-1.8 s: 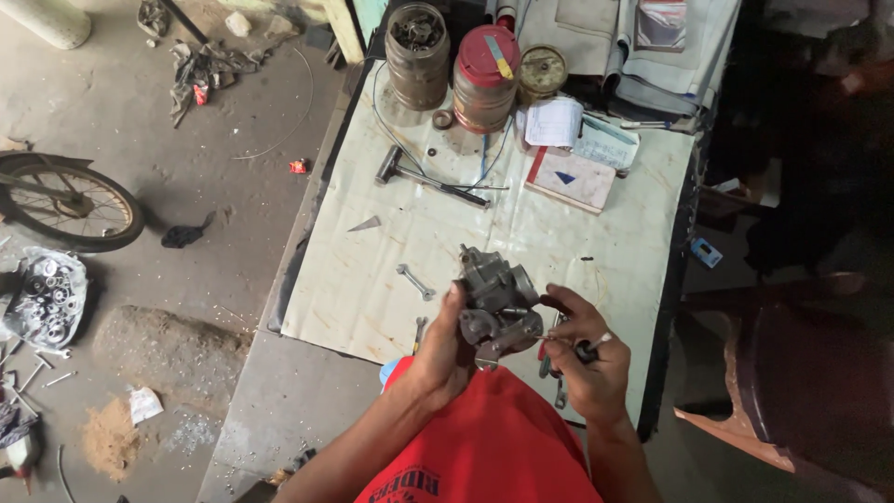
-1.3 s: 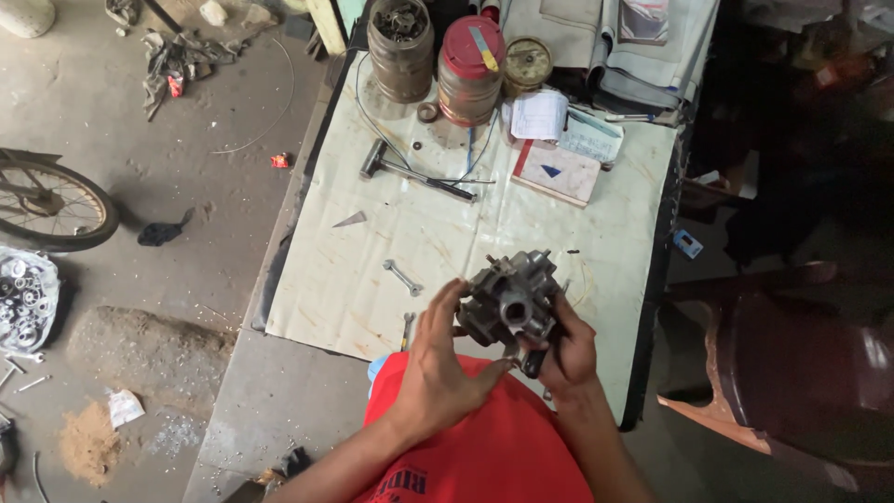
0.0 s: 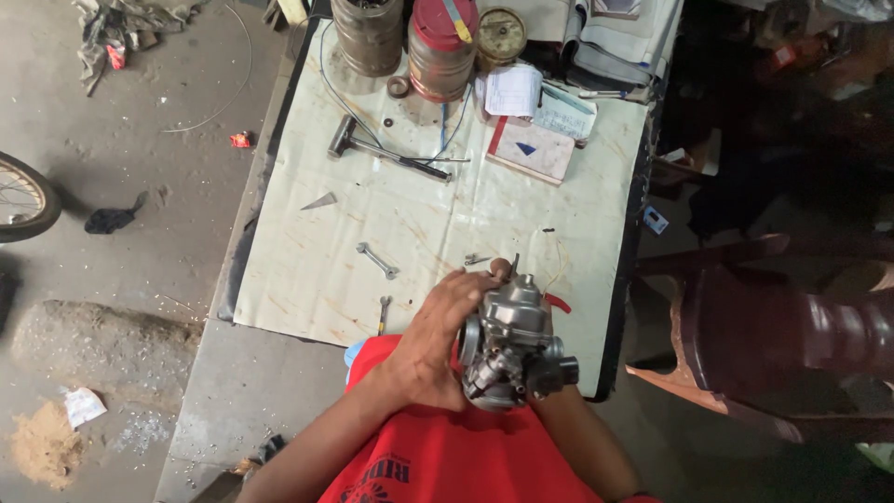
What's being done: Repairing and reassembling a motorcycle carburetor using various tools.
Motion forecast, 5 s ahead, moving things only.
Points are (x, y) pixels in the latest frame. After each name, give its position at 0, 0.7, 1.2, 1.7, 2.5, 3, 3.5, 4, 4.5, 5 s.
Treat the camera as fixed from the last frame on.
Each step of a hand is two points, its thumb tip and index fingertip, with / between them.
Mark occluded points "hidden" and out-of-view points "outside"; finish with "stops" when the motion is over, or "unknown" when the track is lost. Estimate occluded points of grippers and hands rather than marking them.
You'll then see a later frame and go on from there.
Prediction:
grey metal carburetor: (513, 344) (472, 332) (460, 331) (426, 323) (352, 280) (326, 284) (335, 282) (342, 287) (345, 290) (337, 283)
black-handled screwdriver: (513, 270) (574, 345) (546, 322) (497, 309) (518, 293) (395, 283) (403, 279) (381, 274) (399, 276) (382, 266)
left hand: (488, 381)/(479, 295) (471, 367)/(438, 308) (460, 364)/(430, 315) (431, 356)/(392, 304) (370, 337)/(325, 222) (346, 338)/(290, 221) (351, 335)/(293, 228) (350, 346)/(303, 235) (357, 343)/(310, 238) (359, 334)/(298, 228)
right hand: (532, 292)/(500, 275) (522, 334)/(525, 325) (500, 320)/(504, 313) (456, 313)/(459, 303) (505, 289)/(531, 249) (412, 317)/(404, 291) (419, 332)/(416, 278) (391, 330)/(391, 273) (428, 332)/(414, 278) (392, 305)/(398, 244)

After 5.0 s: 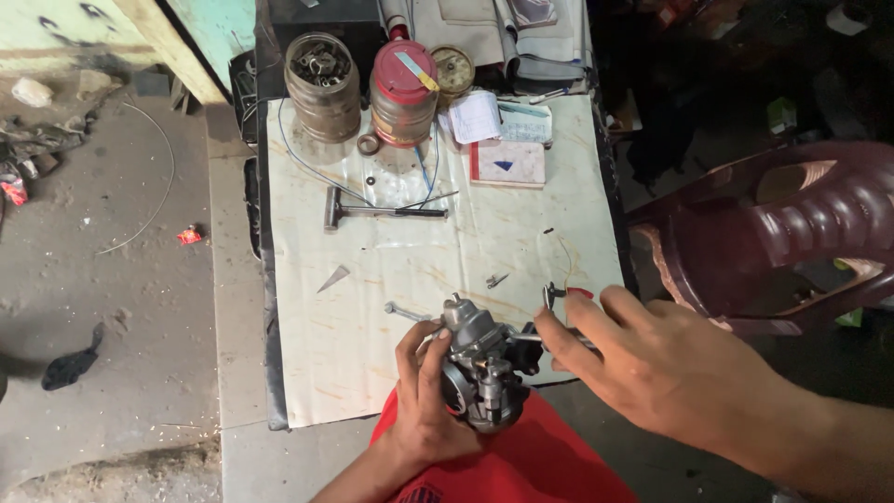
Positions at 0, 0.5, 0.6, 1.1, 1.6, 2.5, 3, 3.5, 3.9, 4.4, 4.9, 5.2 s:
grey metal carburetor: (483, 365) (482, 365) (484, 366) (480, 366) (480, 366) (481, 368) (479, 366) (481, 363) (479, 352) (464, 366) (455, 352) (456, 363)
black-handled screwdriver: (543, 337) (550, 339) (551, 339) (546, 333) (559, 334) (554, 330) (556, 333) (585, 328) (562, 338) (521, 339) (479, 307) (479, 307)
left hand: (509, 402)/(441, 329) (509, 399)/(441, 327) (509, 405)/(444, 330) (515, 399)/(440, 325) (512, 402)/(442, 326) (509, 401)/(442, 327) (505, 406)/(438, 327) (517, 406)/(446, 324) (517, 408)/(449, 306) (443, 349)/(464, 342) (428, 356)/(453, 322) (435, 373)/(458, 334)
right hand: (572, 368)/(552, 312) (575, 395)/(559, 344) (594, 373)/(564, 339) (590, 360)/(554, 315) (598, 375)/(560, 343) (568, 378)/(546, 317) (570, 377)/(540, 312) (609, 367)/(568, 332) (546, 348)/(551, 340) (510, 344)/(520, 343) (546, 353)/(548, 352) (526, 322)/(527, 319)

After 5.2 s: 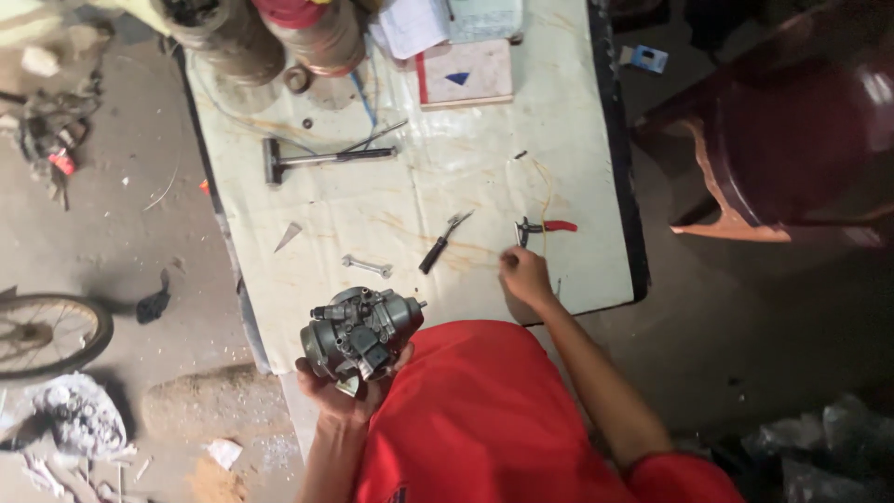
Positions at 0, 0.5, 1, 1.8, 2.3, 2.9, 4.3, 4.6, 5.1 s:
grey metal carburetor: (359, 335) (366, 345) (382, 287) (378, 223) (374, 230) stops
small metal adjusting screw: (460, 219) (460, 219) (453, 220) (442, 221) (477, 236) (464, 192) (458, 251) (462, 248) (437, 282)
left hand: (296, 364)/(344, 312) (317, 371)/(352, 327) (353, 291)/(376, 275) (361, 230)/(335, 213) (431, 241)/(435, 233) (439, 227)/(447, 229) (466, 283)/(462, 255) (406, 269)/(407, 236) (391, 262)/(423, 273)
right hand: (502, 260)/(505, 256) (468, 230)/(472, 223) (448, 224)/(464, 228) (444, 232)/(451, 226) (481, 243)/(476, 241) (487, 205)/(482, 196) (479, 255)/(484, 240) (485, 251)/(493, 231) (470, 274)/(473, 262)

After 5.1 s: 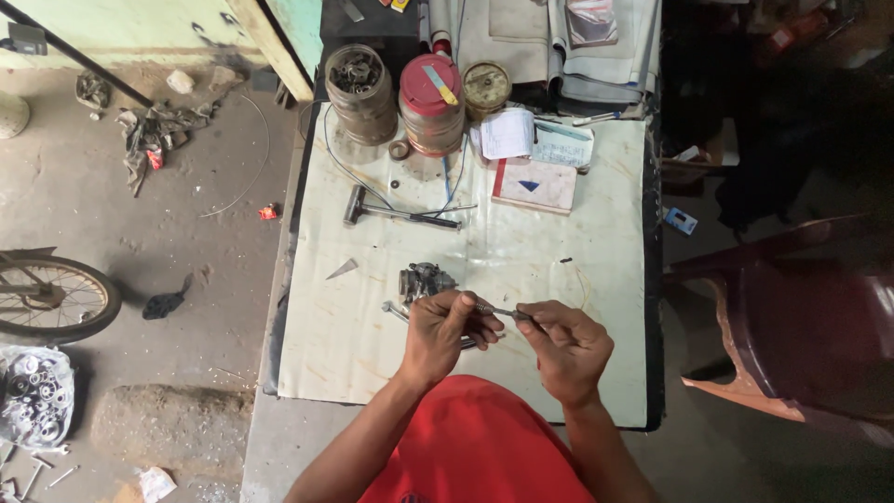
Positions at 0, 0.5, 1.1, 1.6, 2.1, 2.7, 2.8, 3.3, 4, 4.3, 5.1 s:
grey metal carburetor: (426, 282) (426, 282) (426, 282) (426, 270) (403, 293) (418, 302) (419, 297) (382, 291) (407, 311) (391, 299) (391, 327)
small metal adjusting screw: (511, 314) (511, 312) (533, 279) (525, 274) (504, 291) (465, 335) (456, 345) (472, 328) (478, 276) (451, 280) (400, 332)
left hand: (466, 293)/(485, 313) (505, 310)/(507, 319) (436, 312)/(385, 259) (439, 288)/(403, 255) (377, 311)/(406, 267) (370, 274)/(432, 302) (380, 282)/(425, 286) (344, 274)/(390, 273) (402, 340)/(368, 280) (370, 301)/(369, 272) (336, 275)/(386, 294)
right hand: (527, 325)/(534, 314) (515, 322)/(521, 315) (538, 286)/(543, 273) (530, 280)/(525, 277) (516, 295)/(509, 290) (479, 345)/(474, 332) (472, 351)/(471, 338) (482, 337)/(482, 320) (486, 289)/(467, 284) (465, 294)/(451, 288) (416, 338)/(415, 334)

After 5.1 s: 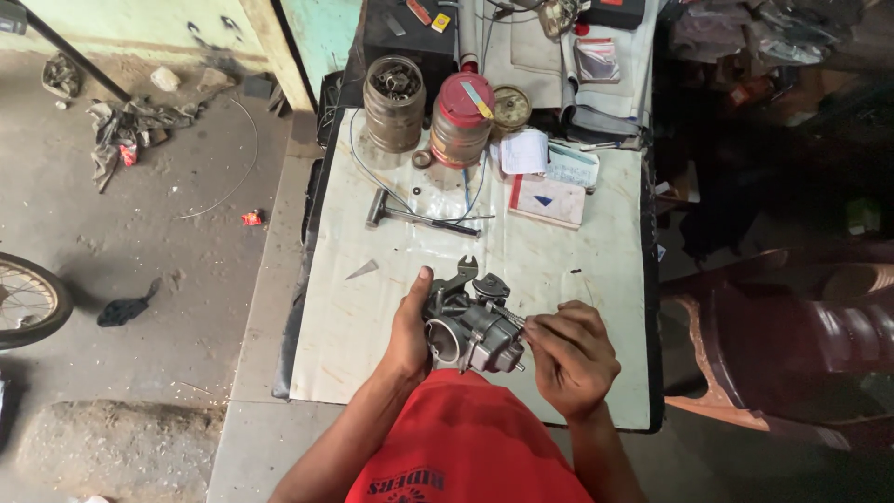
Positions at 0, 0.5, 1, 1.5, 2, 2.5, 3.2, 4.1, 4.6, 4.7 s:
grey metal carburetor: (474, 324) (473, 327) (473, 330) (472, 328) (480, 331) (469, 319) (502, 339) (517, 347) stops
black-handled screwdriver: hidden hidden hidden hidden hidden hidden (606, 308) (632, 336) (622, 333) (623, 332)
small metal adjusting screw: (514, 320) (513, 325) (515, 320) (511, 318) (504, 312) (499, 307) (533, 314) (554, 325) stops
left hand: (422, 271)/(464, 293) (426, 282)/(456, 298) (423, 290)/(459, 301) (426, 289)/(454, 296) (436, 292)/(458, 299) (412, 297)/(450, 289) (438, 329)/(465, 314) (454, 330)/(482, 313) (460, 332)/(471, 313) (460, 332)/(472, 313)
right hand: (527, 326)/(533, 320) (528, 328)/(531, 323) (526, 324)/(529, 319) (525, 322)/(528, 321) (538, 321)/(537, 332) (483, 322)/(486, 348) (602, 321)/(610, 285) (641, 342)/(650, 338) (620, 346)/(643, 328) (621, 345)/(643, 322)

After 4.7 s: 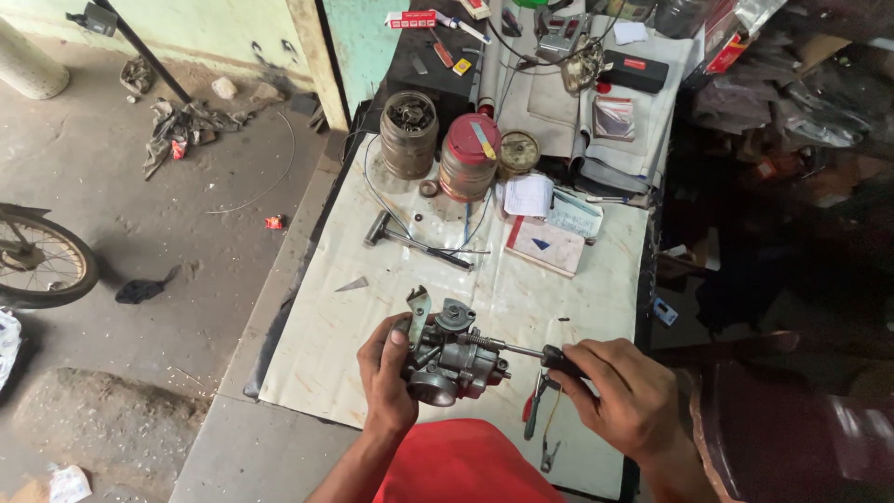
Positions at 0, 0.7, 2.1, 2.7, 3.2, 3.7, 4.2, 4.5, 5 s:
grey metal carburetor: (453, 358) (455, 358) (464, 359) (463, 351) (468, 355) (460, 346) (471, 350) (438, 322) (356, 327)
black-handled screwdriver: (552, 358) (553, 362) (561, 362) (564, 356) (567, 372) (555, 388) (549, 416) (518, 357) (434, 323)
small metal adjusting screw: (492, 342) (494, 344) (501, 345) (501, 339) (507, 346) (500, 349) (508, 361) (475, 320) (388, 310)
left hand: (398, 332)/(422, 320) (402, 331)/(422, 320) (415, 331)/(432, 320) (415, 323)/(435, 314) (420, 323)/(444, 317) (420, 297)/(451, 300) (444, 298)/(468, 309) (405, 277)/(428, 291) (301, 300)/(336, 297)
right hand: (552, 372)/(573, 351) (549, 381)/(567, 343) (570, 377)/(588, 353) (574, 377)/(593, 360) (577, 391)/(592, 374) (563, 411)/(592, 396) (552, 444)/(574, 432) (521, 382)/(541, 368) (446, 337)/(456, 314)

